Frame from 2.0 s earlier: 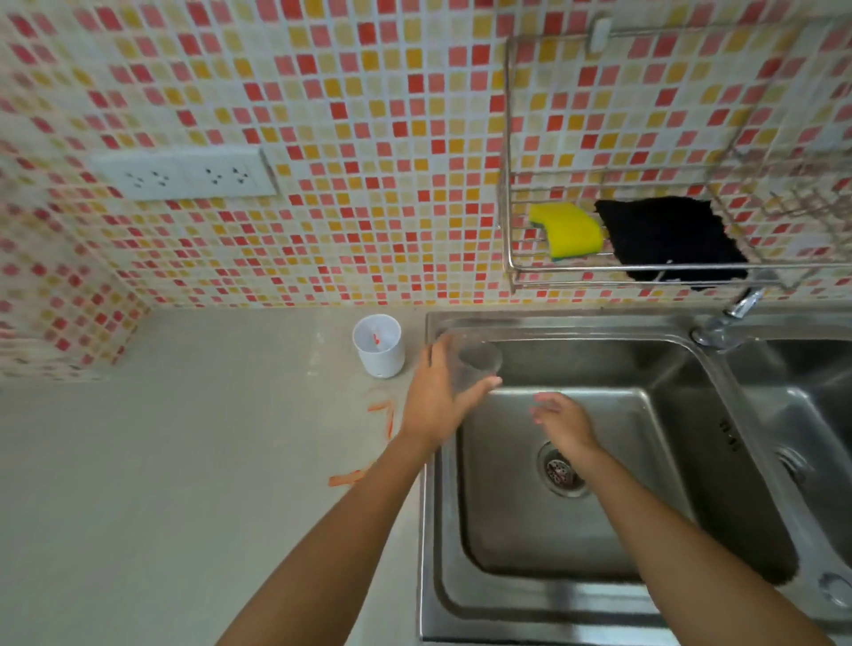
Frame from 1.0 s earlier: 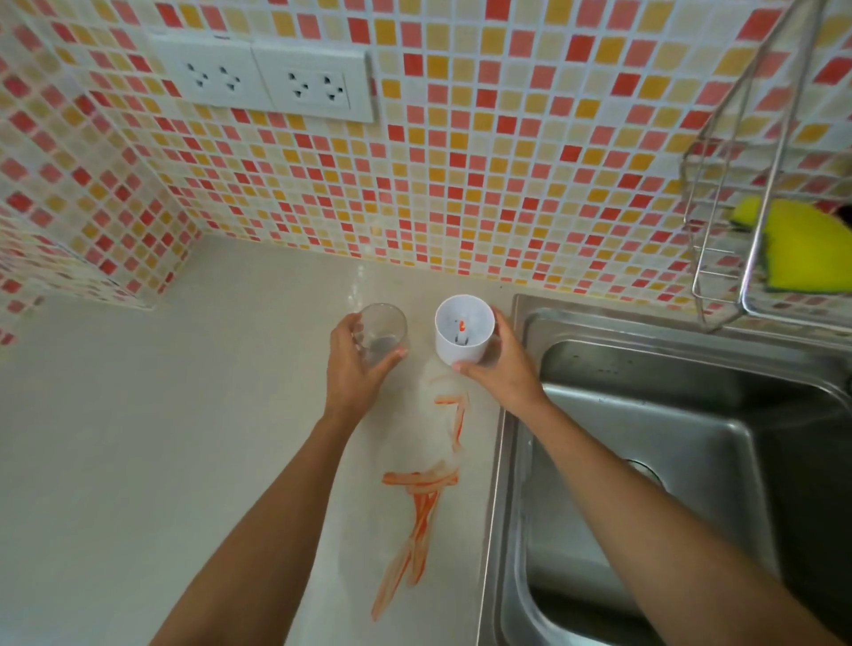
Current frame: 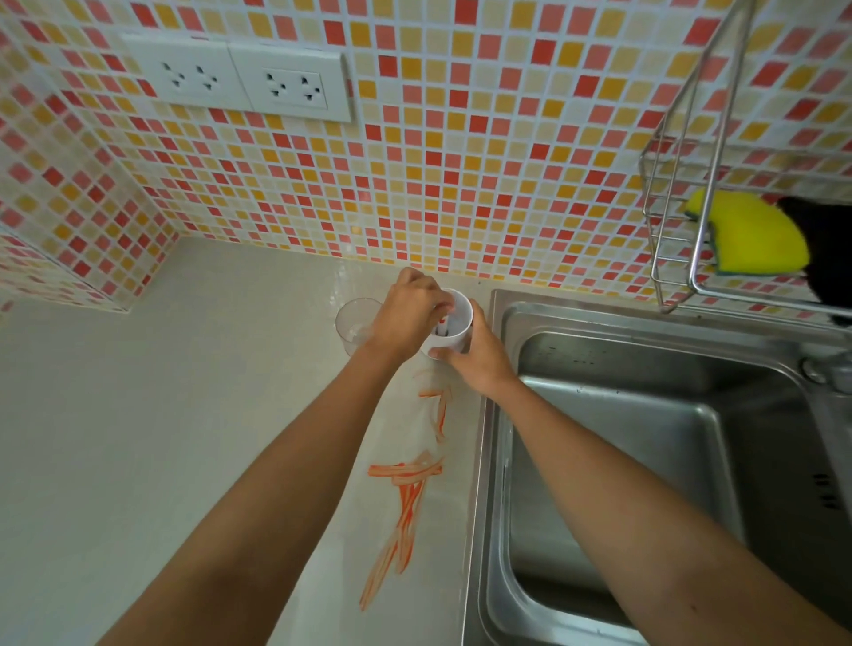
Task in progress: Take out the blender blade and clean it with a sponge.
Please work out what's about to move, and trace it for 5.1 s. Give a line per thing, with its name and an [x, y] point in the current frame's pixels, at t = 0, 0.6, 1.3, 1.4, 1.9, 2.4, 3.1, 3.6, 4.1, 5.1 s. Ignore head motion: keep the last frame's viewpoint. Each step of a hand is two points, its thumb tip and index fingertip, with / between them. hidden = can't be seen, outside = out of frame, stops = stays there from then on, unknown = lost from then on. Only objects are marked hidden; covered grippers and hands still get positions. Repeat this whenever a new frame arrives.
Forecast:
small white blender blade: [443, 321] [453, 291] [629, 418] [646, 425] [683, 386] [719, 392] [751, 444] [774, 431] [761, 426] [797, 428]
yellow sponge: [750, 233] [750, 233] [750, 233] [750, 233] [739, 230] outside [765, 438] [783, 424] [766, 416] [803, 420]
left hand: [441, 306]/[448, 298] [451, 262]/[447, 260] [604, 387]/[598, 406] [622, 393]/[619, 413] [663, 364]/[655, 371] [680, 373]/[695, 397] [749, 425]/[741, 446] [769, 414]/[773, 440] [754, 404]/[761, 434] [796, 427]/[778, 415]
right hand: [426, 345]/[454, 300] [431, 371]/[468, 298] [762, 425]/[751, 404] [851, 378]/[834, 360] [729, 230]/[745, 169] outside [758, 463]/[759, 427] [779, 451]/[785, 408] [770, 449]/[772, 410] [824, 447]/[816, 412]

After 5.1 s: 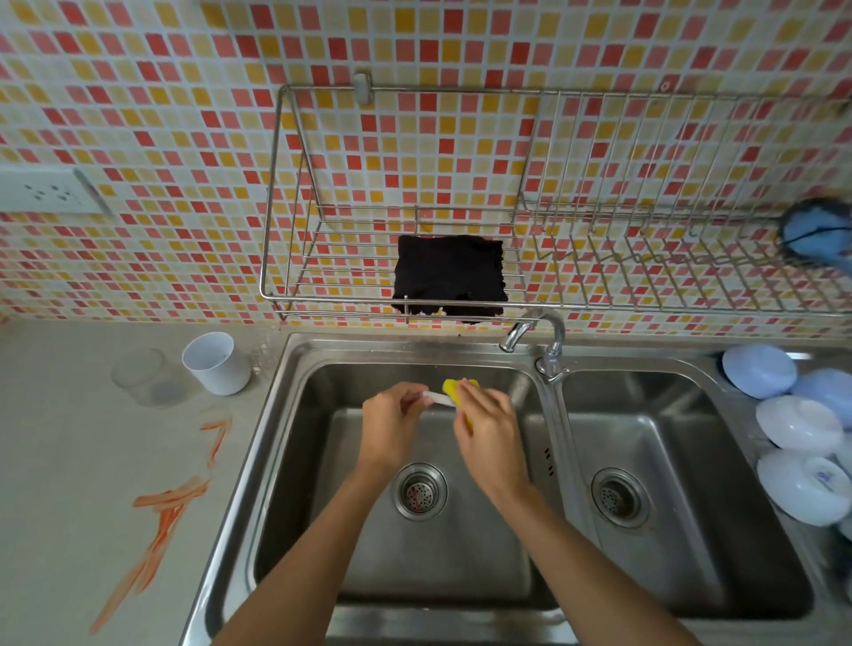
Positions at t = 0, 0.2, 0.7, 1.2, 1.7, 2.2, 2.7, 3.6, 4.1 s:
small white blender blade: [438, 398] [436, 395] [441, 395] [446, 394] [451, 396] [453, 402] [499, 374] [482, 374] [479, 382]
yellow sponge: [457, 394] [454, 387] [452, 395] [468, 398] [470, 395] [470, 389] [549, 388] [499, 382] [501, 381]
left hand: [429, 397]/[425, 391] [427, 396]/[426, 389] [432, 383]/[431, 391] [430, 375]/[434, 403] [443, 400]/[442, 398] [450, 381]/[459, 402] [482, 375]/[478, 372] [479, 375]/[487, 361] [468, 381]/[468, 369]
right hand: [461, 411]/[457, 386] [455, 408]/[455, 380] [448, 413]/[448, 380] [464, 415]/[464, 380] [473, 401]/[467, 380] [469, 413]/[467, 382] [541, 397]/[567, 366] [494, 391]/[503, 353] [498, 390]/[506, 353]

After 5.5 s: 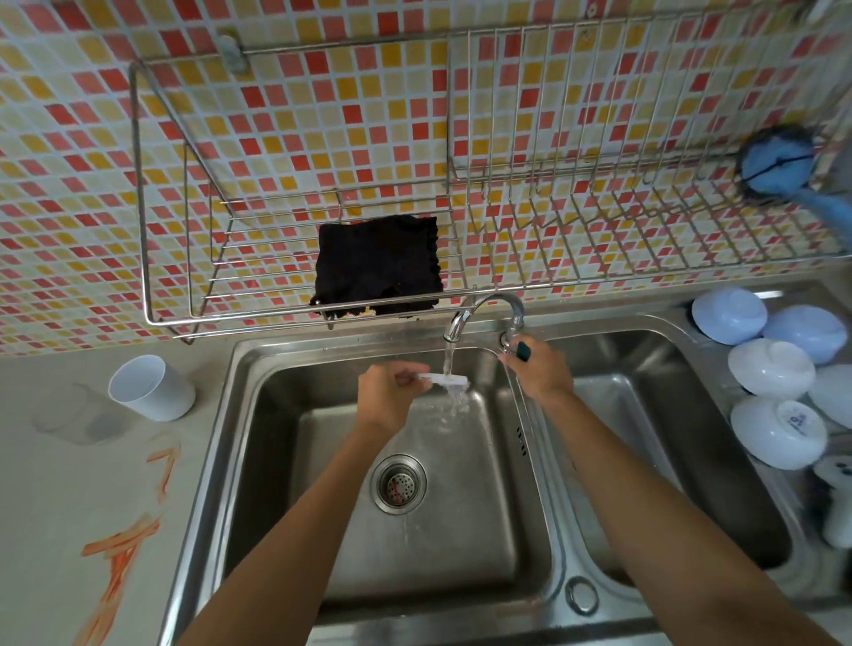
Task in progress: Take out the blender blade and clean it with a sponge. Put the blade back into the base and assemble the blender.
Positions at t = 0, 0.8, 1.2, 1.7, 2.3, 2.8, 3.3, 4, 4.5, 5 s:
small white blender blade: [445, 381] [441, 380] [407, 423] [384, 460] [292, 449] [163, 402] [96, 397] [26, 391] [102, 389] [129, 390]
yellow sponge: [522, 350] [527, 354] [479, 411] [449, 446] [382, 399] [277, 291] [249, 268] [281, 271] stops
left hand: [428, 384]/[425, 370] [423, 368]/[422, 366] [411, 423]/[406, 420] [386, 455]/[389, 451] [274, 426]/[275, 440] [129, 378]/[135, 381] [69, 374]/[72, 379] [23, 386]/[32, 382] [84, 374]/[97, 372] [115, 370]/[128, 363]
right hand: [501, 353]/[510, 340] [525, 352]/[534, 344] [474, 426]/[489, 418] [444, 465]/[455, 447] [361, 407]/[383, 410] [225, 303]/[258, 306] [242, 269]/[237, 290] [133, 434]/[161, 390] [120, 416]/[144, 363] [118, 413]/[157, 359]

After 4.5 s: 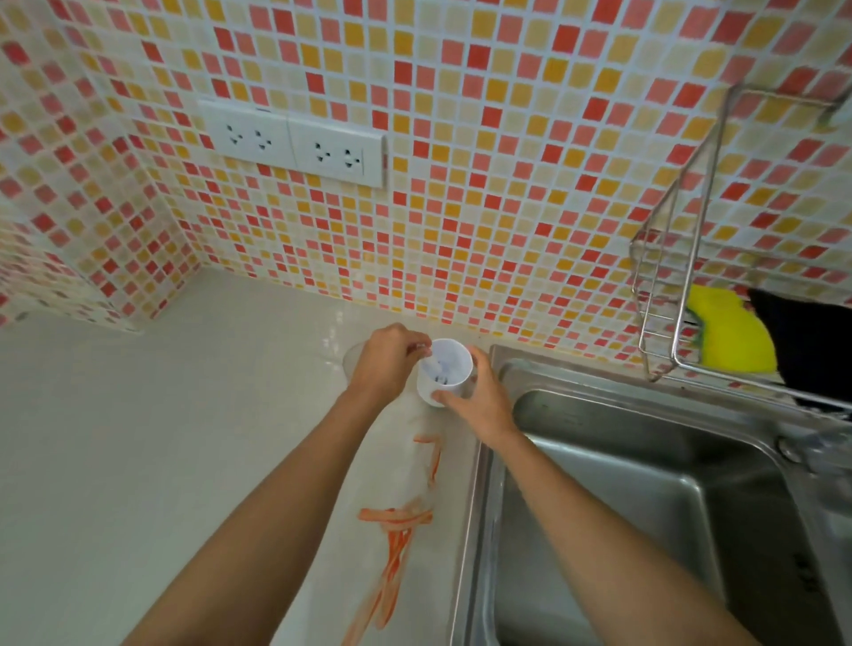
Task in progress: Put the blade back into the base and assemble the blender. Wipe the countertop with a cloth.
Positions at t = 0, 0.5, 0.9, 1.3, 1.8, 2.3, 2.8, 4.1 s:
clear plastic blending cup: [354, 362] [354, 362] [354, 362] [354, 362] [372, 368] [364, 389] [352, 389] hidden
white blender base: [446, 370] [448, 370] [448, 370] [446, 371] [438, 357] [369, 351] [373, 362] [373, 370]
left hand: [425, 345]/[426, 345] [438, 348]/[441, 343] [447, 352]/[450, 334] [325, 375]/[323, 353] [382, 398]/[357, 356] [388, 402]/[354, 354] [384, 398]/[363, 357] [705, 458]/[694, 370]
right hand: [430, 395]/[459, 349] [425, 389]/[460, 346] [426, 388]/[460, 344] [425, 389]/[466, 351] [433, 355]/[450, 332] [354, 367]/[358, 308] [351, 377]/[378, 333] [792, 502]/[821, 435]

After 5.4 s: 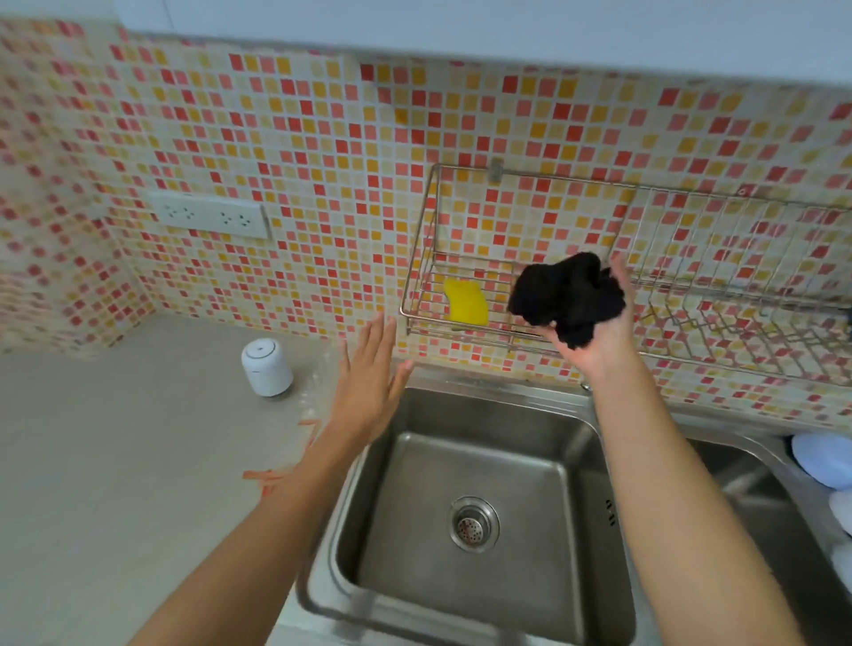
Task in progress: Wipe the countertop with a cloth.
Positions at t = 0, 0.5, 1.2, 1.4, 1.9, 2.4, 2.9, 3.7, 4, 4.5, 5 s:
black cloth: [567, 296] [348, 436] [287, 475] [240, 555] [241, 542] [292, 460] [304, 441] [192, 578] [272, 494] [312, 434] [304, 447]
left hand: [411, 357]/[390, 315] [195, 458]/[185, 435] [149, 503]/[147, 486] [141, 503]/[143, 483] [139, 505]/[140, 485] [143, 509]/[141, 485] [141, 509]/[144, 486] [91, 520]/[93, 491] [97, 520]/[95, 495] [158, 506]/[159, 483] [169, 484]/[172, 466]
right hand: [607, 259]/[564, 265] [350, 429]/[342, 430] [255, 471]/[285, 442] [200, 559]/[241, 514] [204, 548]/[241, 503] [262, 458]/[294, 430] [275, 441]/[303, 416] [141, 607]/[174, 546] [238, 495]/[272, 461] [285, 433]/[315, 410] [272, 450]/[298, 422]

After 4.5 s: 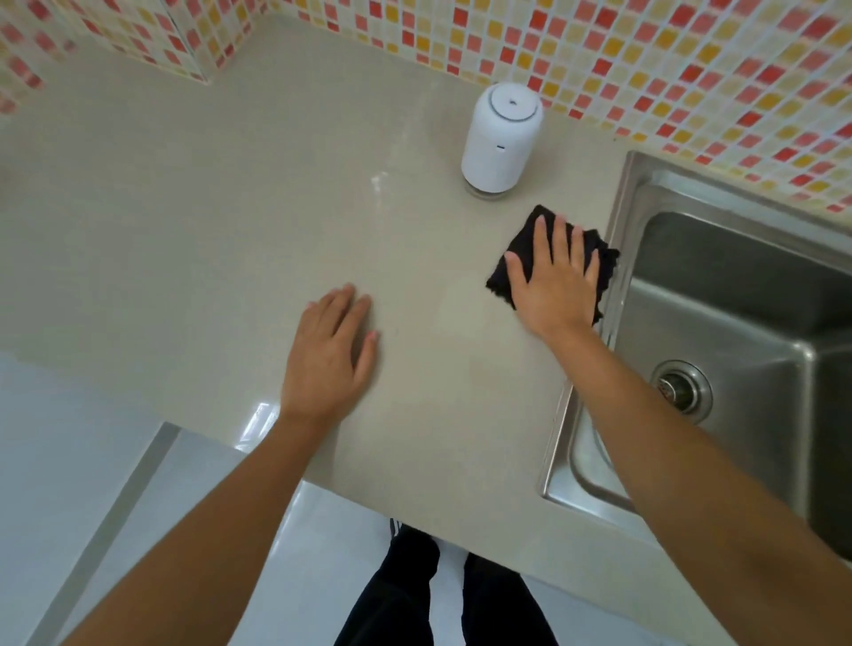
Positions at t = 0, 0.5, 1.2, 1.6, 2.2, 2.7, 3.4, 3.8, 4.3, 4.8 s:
white blender base: [502, 137] [502, 137] [505, 122] [387, 94] [281, 97] [230, 104] [342, 113] [352, 116] [390, 106] [415, 111]
black cloth: [552, 264] [546, 283] [580, 171] [505, 277] [426, 348] [378, 370] [434, 313] [516, 189] [490, 256] [461, 324]
left hand: [369, 331]/[360, 299] [377, 303]/[369, 277] [525, 167]/[478, 105] [435, 139]/[355, 79] [353, 144]/[247, 80] [316, 152]/[197, 87] [403, 164]/[317, 93] [406, 167]/[333, 98] [432, 166]/[375, 82] [449, 168]/[397, 87]
right hand: [517, 255]/[549, 226] [502, 278]/[527, 241] [548, 164]/[570, 136] [463, 285]/[474, 240] [385, 385]/[373, 326] [329, 399]/[329, 334] [384, 333]/[390, 277] [470, 181]/[499, 150] [435, 245]/[475, 211] [408, 342]/[421, 283]

